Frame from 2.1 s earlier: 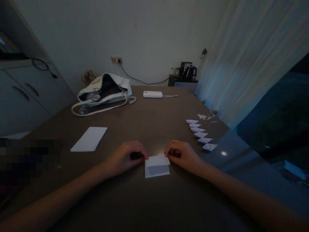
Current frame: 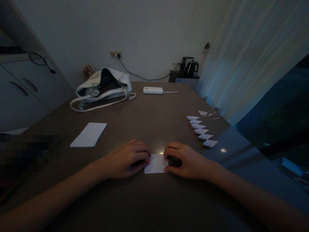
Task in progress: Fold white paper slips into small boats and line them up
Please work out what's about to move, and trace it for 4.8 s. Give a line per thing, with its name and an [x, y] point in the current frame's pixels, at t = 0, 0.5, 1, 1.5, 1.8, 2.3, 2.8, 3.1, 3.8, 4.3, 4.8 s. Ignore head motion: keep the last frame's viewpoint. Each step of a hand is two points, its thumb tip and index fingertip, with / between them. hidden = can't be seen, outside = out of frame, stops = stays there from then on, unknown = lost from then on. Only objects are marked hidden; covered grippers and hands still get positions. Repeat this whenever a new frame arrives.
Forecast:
white paper slip: [156, 164] [157, 165] [157, 164] [158, 165] [160, 165] [157, 164] [156, 164] [156, 163] [157, 164] [165, 173] [165, 175]
left hand: [145, 164]/[149, 165] [145, 164]/[156, 160] [145, 164]/[154, 161] [159, 152]/[158, 151] [163, 151]/[158, 149] [152, 152]/[149, 154] [144, 154]/[140, 157] [144, 153]/[142, 155] [150, 160]/[146, 159] [153, 174]/[158, 173] [158, 190]/[160, 177]
right hand: [167, 170]/[165, 162] [167, 170]/[155, 157] [177, 157]/[168, 158] [177, 159]/[168, 159] [177, 160]/[168, 159] [178, 160]/[167, 158] [178, 161]/[167, 159] [174, 159]/[167, 159] [167, 156]/[167, 155] [166, 158]/[165, 157] [165, 162]/[163, 162]

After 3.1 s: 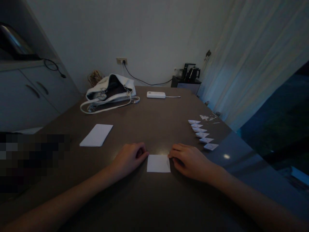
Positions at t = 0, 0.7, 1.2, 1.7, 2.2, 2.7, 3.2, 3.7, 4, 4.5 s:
white paper slip: [158, 163] [160, 164] [167, 172] [167, 175] [162, 167] [163, 165] [163, 164] stops
left hand: [148, 153]/[145, 155] [153, 160]/[149, 159] [156, 173]/[160, 172] [161, 188]/[163, 176] [158, 175]/[158, 174] [159, 169]/[163, 156] [158, 163]/[159, 157] [158, 163]/[159, 157] [157, 165]/[155, 167] [156, 166]/[152, 169]
right hand: [176, 160]/[170, 160] [169, 157]/[169, 156] [168, 159]/[167, 158] [167, 162]/[165, 163] [168, 180]/[169, 178] [165, 164]/[165, 166] [166, 161]/[164, 161] [167, 159]/[164, 161] [167, 159]/[164, 160] [166, 163]/[162, 165]

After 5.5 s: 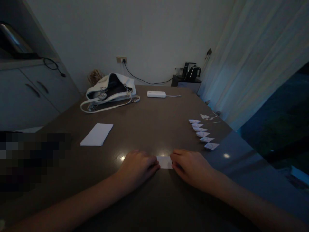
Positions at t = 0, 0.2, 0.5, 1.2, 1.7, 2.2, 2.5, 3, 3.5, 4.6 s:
white paper slip: [164, 162] [165, 162] [164, 161] [166, 163] [163, 168] stops
left hand: [157, 165]/[154, 166] [158, 165]/[154, 167] [158, 165]/[154, 167] [158, 166]/[154, 165] [158, 169]/[158, 165] [157, 166]/[159, 163] [154, 163]/[158, 163] [156, 162]/[158, 162] [162, 176]/[159, 164] [156, 161]/[161, 157]
right hand: [176, 164]/[176, 167] [177, 164]/[177, 166] [168, 165]/[173, 168] [173, 168]/[180, 169] [167, 178]/[167, 179] [168, 179]/[167, 179] [168, 179]/[168, 180] [168, 179]/[167, 180] [168, 179]/[167, 180] [171, 175]/[171, 178]

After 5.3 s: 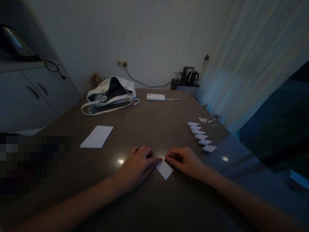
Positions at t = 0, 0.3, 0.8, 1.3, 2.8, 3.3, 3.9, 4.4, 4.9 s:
left hand: [156, 164]/[162, 161] [160, 172]/[161, 158] [160, 172]/[160, 162] [159, 172]/[160, 163] [154, 166]/[153, 160] [155, 167]/[160, 166] [156, 171]/[163, 171] [156, 172]/[163, 173] [154, 171]/[163, 174]
right hand: [168, 160]/[166, 162] [167, 164]/[165, 161] [167, 161]/[164, 159] [165, 169]/[164, 166] [162, 175]/[160, 160] [162, 174]/[160, 160] [166, 174]/[161, 162] stops

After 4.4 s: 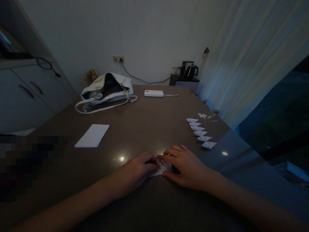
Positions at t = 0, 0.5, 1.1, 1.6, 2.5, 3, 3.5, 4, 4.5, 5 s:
left hand: [153, 171]/[160, 172] [151, 170]/[160, 173] [154, 165]/[158, 169] [150, 168]/[156, 169] [149, 169]/[155, 170] [157, 158]/[156, 157] [157, 159]/[155, 158] [149, 168]/[148, 168] [154, 162]/[157, 160] [153, 165]/[157, 162]
right hand: [165, 173]/[158, 160] [165, 173]/[159, 161] [164, 174]/[159, 162] [164, 174]/[158, 161] [160, 165]/[160, 162] [160, 167]/[163, 157] [160, 166]/[163, 159] [160, 166]/[164, 160] [160, 166]/[164, 161] [167, 154]/[170, 154]

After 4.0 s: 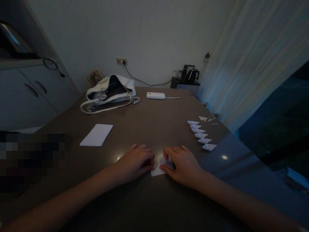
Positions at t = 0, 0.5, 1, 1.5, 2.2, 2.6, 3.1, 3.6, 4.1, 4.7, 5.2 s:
left hand: [152, 167]/[151, 167] [156, 162]/[159, 160] [156, 165]/[160, 162] [156, 165]/[157, 166] [157, 165]/[156, 168] [157, 165]/[156, 167] [158, 165]/[160, 167] [156, 165]/[156, 169] [158, 164]/[158, 168] stops
right hand: [163, 166]/[166, 160] [163, 166]/[166, 161] [169, 154]/[172, 155] [165, 158]/[168, 157] [166, 164]/[164, 166] [165, 165]/[165, 167] [165, 165]/[165, 168] [172, 162]/[164, 164] [181, 165]/[173, 172] [185, 165]/[174, 171] [176, 169]/[163, 171]

